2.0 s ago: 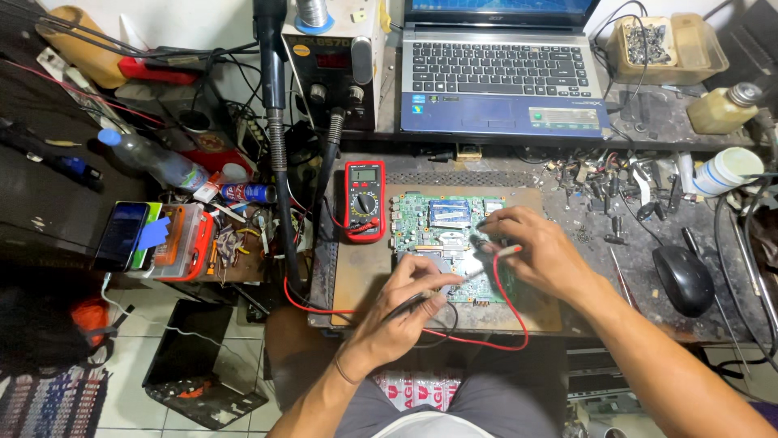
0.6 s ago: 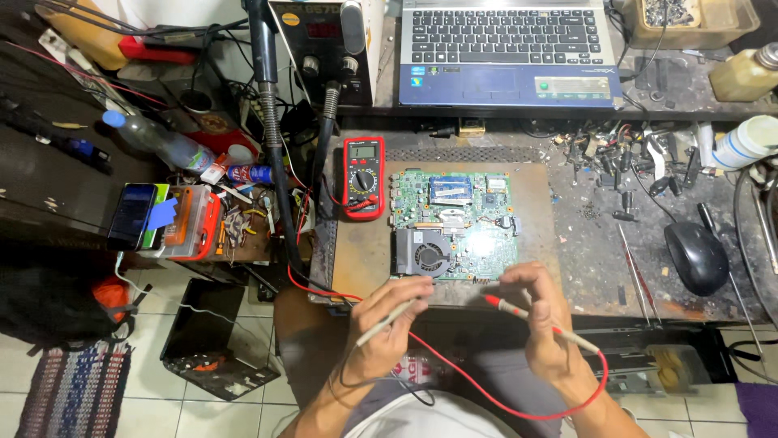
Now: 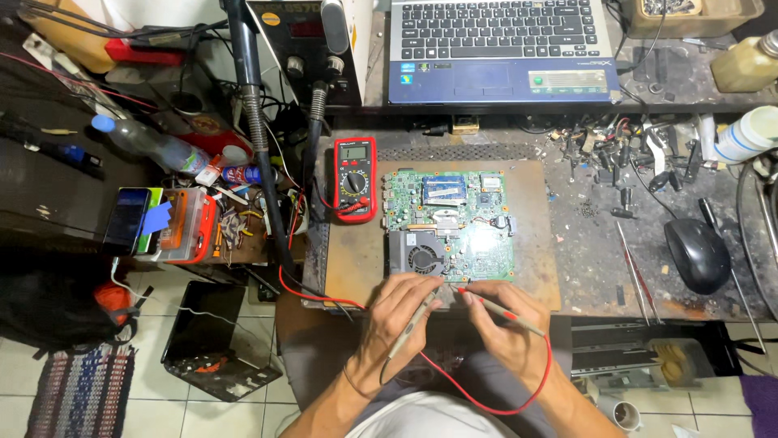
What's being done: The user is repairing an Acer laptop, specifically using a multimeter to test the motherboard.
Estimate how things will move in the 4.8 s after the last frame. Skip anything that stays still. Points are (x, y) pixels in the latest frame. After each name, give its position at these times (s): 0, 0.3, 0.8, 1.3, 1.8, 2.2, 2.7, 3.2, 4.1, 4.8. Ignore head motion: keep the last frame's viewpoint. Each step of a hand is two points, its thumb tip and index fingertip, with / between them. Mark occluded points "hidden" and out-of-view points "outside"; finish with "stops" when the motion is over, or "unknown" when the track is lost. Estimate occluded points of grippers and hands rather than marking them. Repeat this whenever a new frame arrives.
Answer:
multimeter probe with red tip and red lead: (502, 311) (502, 308) (501, 308) (503, 308) (502, 309) (499, 309) (496, 316) (481, 328) (529, 260) (525, 261)
multimeter probe with black tip and black lead: (413, 320) (416, 326) (415, 326) (417, 326) (417, 329) (419, 327) (419, 328) (418, 329) (443, 321) (441, 322)
left hand: (434, 298)/(441, 282) (436, 296)/(438, 289) (432, 292)/(441, 289) (432, 292)/(444, 287) (429, 294)/(446, 285) (430, 293)/(447, 285) (430, 292)/(445, 287) (429, 292)/(444, 287) (452, 286)/(467, 281) (448, 287)/(468, 281)
right hand: (469, 296)/(468, 292) (470, 291)/(468, 285) (470, 290)/(467, 286) (471, 290)/(468, 285) (470, 290)/(468, 289) (469, 291)/(467, 287) (466, 296)/(466, 291) (459, 304)/(461, 295) (495, 259)/(491, 282) (493, 258)/(490, 289)

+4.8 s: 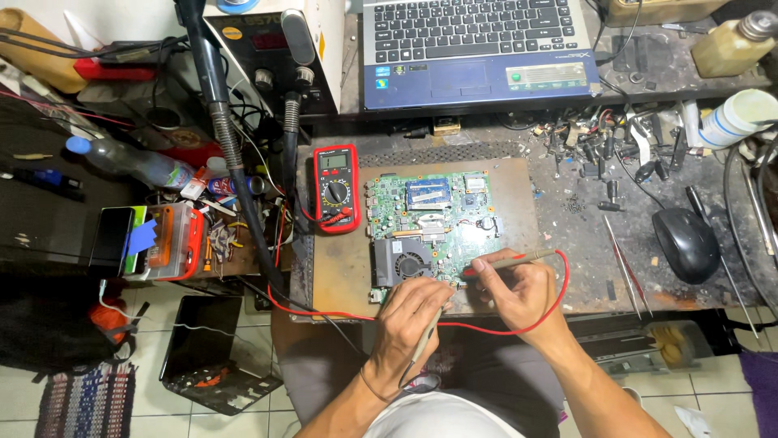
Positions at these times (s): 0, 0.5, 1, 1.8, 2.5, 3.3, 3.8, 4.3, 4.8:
multimeter probe with red tip and red lead: (511, 263) (510, 264) (513, 268) (483, 326) (483, 325) (472, 336) (471, 338) (478, 341) (464, 335)
multimeter probe with black tip and black lead: (427, 332) (427, 334) (419, 338) (404, 346) (406, 343) (405, 343) (404, 344) (411, 366) (409, 323)
left hand: (433, 296)/(452, 289) (430, 295)/(452, 290) (421, 299)/(444, 294) (418, 306)/(429, 297) (417, 304)/(429, 298) (412, 304)/(429, 297) (410, 304)/(429, 297) (426, 316)/(439, 295) (442, 299)/(446, 273)
right hand: (477, 262)/(477, 293) (477, 265)/(483, 302) (478, 269)/(479, 290) (454, 306)/(450, 299) (455, 307)/(451, 297) (447, 314)/(446, 305) (447, 314)/(445, 304) (449, 320)/(452, 312) (456, 308)/(445, 297)

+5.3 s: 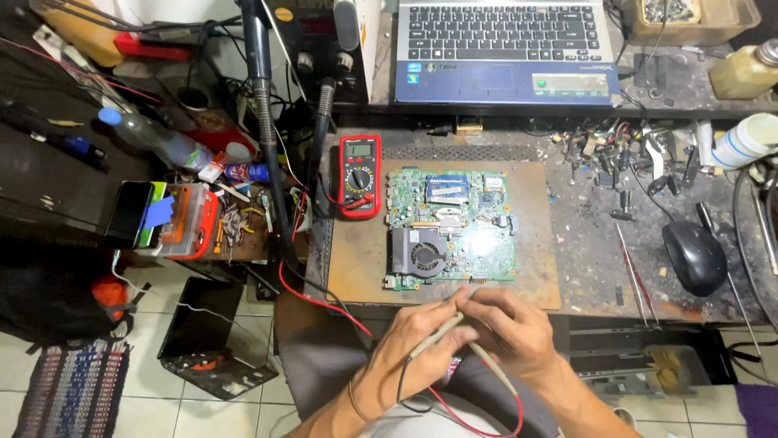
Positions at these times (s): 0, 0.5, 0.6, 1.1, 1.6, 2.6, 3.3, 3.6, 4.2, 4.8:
multimeter probe with red tip and red lead: (489, 361) (422, 316) (410, 305) (415, 308) (418, 309) (422, 307) (425, 304) (424, 304) stops
multimeter probe with black tip and black lead: (436, 336) (530, 322) (513, 317) (501, 308) (502, 307) stops
left hand: (471, 327)/(471, 287) (412, 293)/(430, 278) (422, 286)/(427, 270) (438, 290)/(440, 279) (434, 289)/(443, 281) (436, 288)/(445, 280) (438, 287)/(446, 280) (437, 286)/(446, 280) (435, 288)/(445, 282) (431, 288)/(442, 280)
right hand: (466, 319)/(465, 300) (485, 298)/(490, 289) (477, 296)/(478, 286) (469, 289)/(470, 282) stops

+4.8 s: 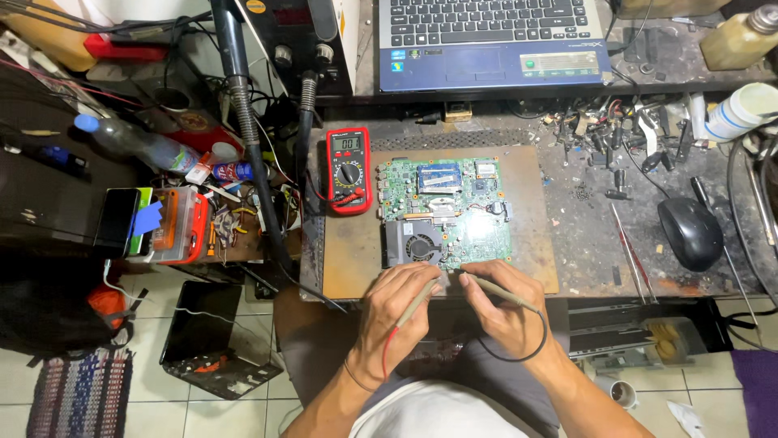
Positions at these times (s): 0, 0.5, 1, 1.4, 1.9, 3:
multimeter probe with red tip and red lead: (416, 303) (334, 309) (400, 320) (414, 315) (417, 311) (420, 310)
multimeter probe with black tip and black lead: (500, 292) (516, 289) (498, 295) stops
left hand: (427, 284)/(438, 275) (360, 288)/(360, 276) (417, 298)/(420, 286) (428, 292)/(432, 278) (431, 289)/(436, 277) (435, 288)/(437, 275)

